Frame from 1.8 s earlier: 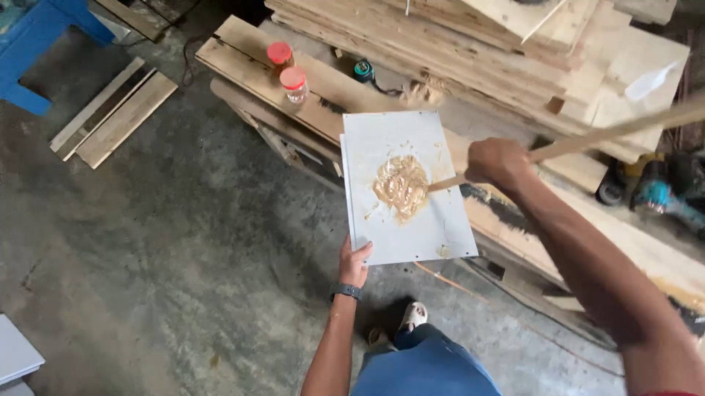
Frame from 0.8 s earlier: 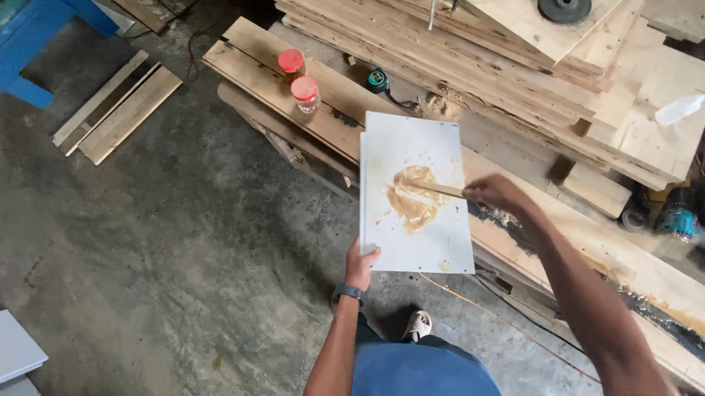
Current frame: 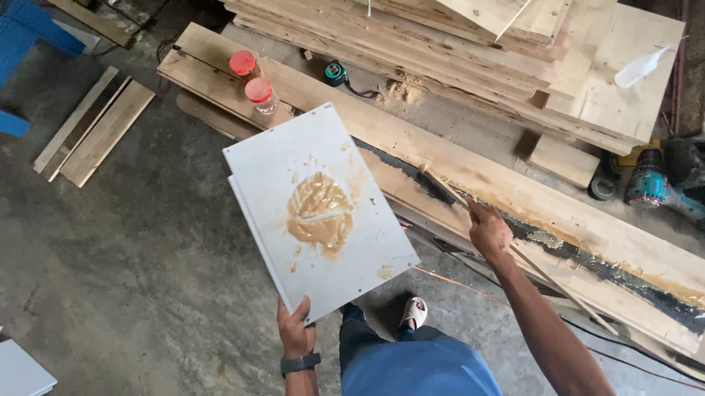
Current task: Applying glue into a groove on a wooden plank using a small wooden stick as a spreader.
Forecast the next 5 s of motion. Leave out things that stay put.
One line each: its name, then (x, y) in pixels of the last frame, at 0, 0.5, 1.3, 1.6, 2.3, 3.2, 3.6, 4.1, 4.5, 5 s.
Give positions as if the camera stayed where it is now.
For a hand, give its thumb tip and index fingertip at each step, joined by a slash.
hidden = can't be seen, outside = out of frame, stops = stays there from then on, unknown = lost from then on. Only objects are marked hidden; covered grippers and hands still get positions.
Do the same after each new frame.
light gray glue mixing panel: (317, 209) (299, 231) (307, 238) (309, 238) (305, 244) (289, 240) (280, 242) (294, 234) (315, 236) (307, 250)
long thin wooden stick: (513, 249) (494, 227) (516, 252) (522, 259) (525, 271) (446, 253) (421, 252) (472, 253) (467, 257) (421, 245)
left hand: (305, 296)/(287, 275) (292, 317)/(270, 299) (299, 324)/(276, 303) (299, 327)/(278, 307) (296, 331)/(273, 313) (270, 334)/(251, 311) (260, 337)/(240, 315) (276, 335)/(255, 312) (294, 330)/(274, 308) (294, 344)/(270, 325)
right hand: (471, 208)/(468, 200) (454, 192)/(448, 184) (480, 220)/(473, 204) (490, 234)/(480, 207) (498, 240)/(488, 216) (435, 223)/(442, 205) (412, 219)/(418, 197) (457, 226)/(462, 210) (454, 227)/(457, 209) (412, 214)/(417, 191)

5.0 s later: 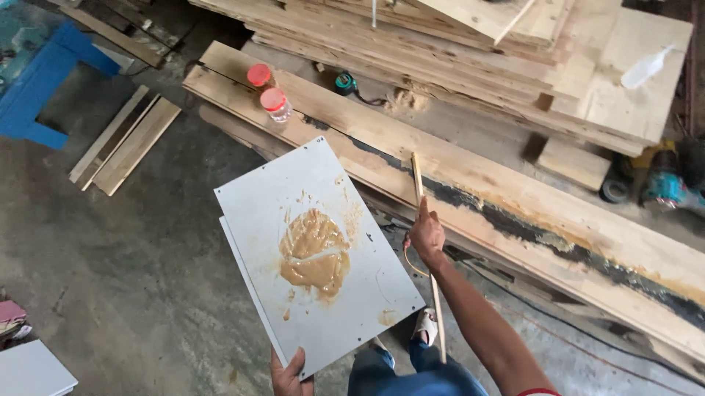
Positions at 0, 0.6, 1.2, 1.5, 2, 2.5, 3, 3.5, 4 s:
long thin wooden stick: (428, 251) (452, 213) (445, 216) (442, 220) (444, 228) (466, 229) (448, 239) (445, 242) (425, 244)
left hand: (298, 343)/(276, 325) (304, 338)/(285, 320) (310, 348)/(289, 333) (309, 351)/(288, 335) (311, 346)/(292, 329) (310, 349)/(290, 332) (309, 343)/(291, 326) (293, 334)/(277, 314) (282, 334)/(267, 313)
right hand: (419, 220)/(425, 197) (429, 191)/(424, 170) (416, 186)/(405, 170) (415, 189)/(414, 178) (421, 203)/(418, 184) (440, 209)/(432, 188) (432, 218)/(425, 192) (426, 208)/(429, 190) (412, 220)/(414, 195)

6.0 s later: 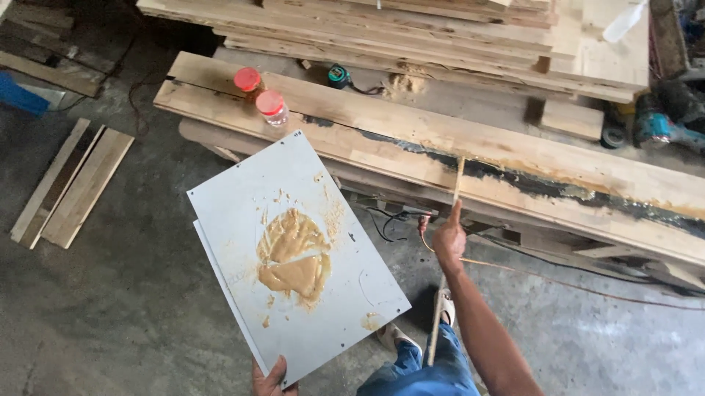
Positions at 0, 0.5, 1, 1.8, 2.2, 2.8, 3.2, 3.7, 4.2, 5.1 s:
light gray glue mixing panel: (295, 254) (300, 251) (305, 248) (323, 247) (314, 250) (303, 259) (304, 253) (316, 249) (313, 236) (328, 229)
long thin wooden stick: (447, 253) (418, 235) (525, 270) (488, 255) (464, 245) (436, 229) (438, 206) (459, 181) (482, 189) (465, 207)
right hand: (444, 226)/(463, 201) (400, 205)/(400, 184) (528, 239)/(538, 212) (484, 226)/(494, 196) (457, 216)/(464, 187) (424, 198)/(422, 170) (419, 176)/(416, 160) (426, 160)/(419, 152) (463, 169)/(436, 157) (440, 187)/(436, 169)

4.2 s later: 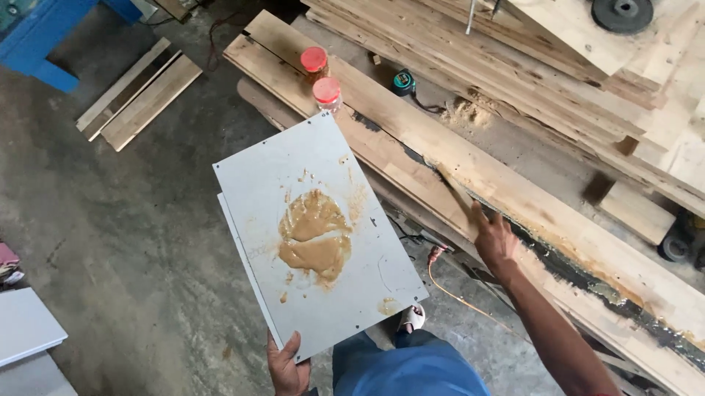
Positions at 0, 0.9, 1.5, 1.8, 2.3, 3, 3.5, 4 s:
light gray glue mixing panel: (317, 231) (334, 230) (337, 231) (337, 230) (336, 231) (333, 250) (328, 269) (332, 273)
long thin wooden stick: (500, 246) (476, 256) (467, 262) (472, 253) (456, 248) (446, 250) (446, 260) (448, 295)
left hand: (296, 331)/(276, 311) (305, 325)/(286, 303) (308, 326)/(290, 304) (307, 327)/(288, 304) (307, 330)/(288, 307) (309, 347)/(288, 325) (307, 367)/(284, 347) (305, 374)/(288, 344)
right hand: (489, 219)/(466, 197) (459, 227)/(463, 208) (448, 239)/(448, 212) (459, 225)/(460, 199) (446, 210)/(449, 188) (440, 212)/(437, 191) (440, 221)/(450, 203) (419, 269)/(423, 246)

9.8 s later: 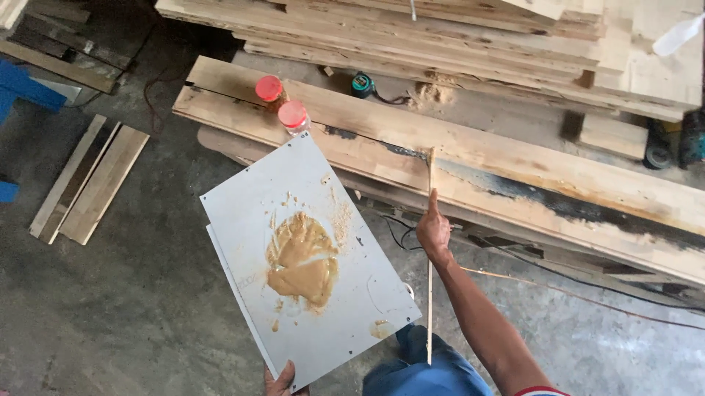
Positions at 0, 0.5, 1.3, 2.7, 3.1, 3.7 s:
light gray glue mixing panel: (305, 256) (286, 246) (295, 245) (316, 234) (302, 239) (316, 238)
long thin wooden stick: (431, 249) (424, 209) (477, 201) (453, 243) (437, 245) (475, 266)
left hand: (287, 358)/(269, 343) (269, 346)/(253, 328) (291, 348)/(268, 334) (297, 337)/(278, 317) (273, 337)/(255, 317) (277, 332)/(261, 309)
right hand: (427, 215)/(436, 188) (410, 182)/(412, 165) (435, 176)/(426, 159) (452, 209)/(448, 188) (430, 211)/(422, 190) (466, 242)/(468, 210)

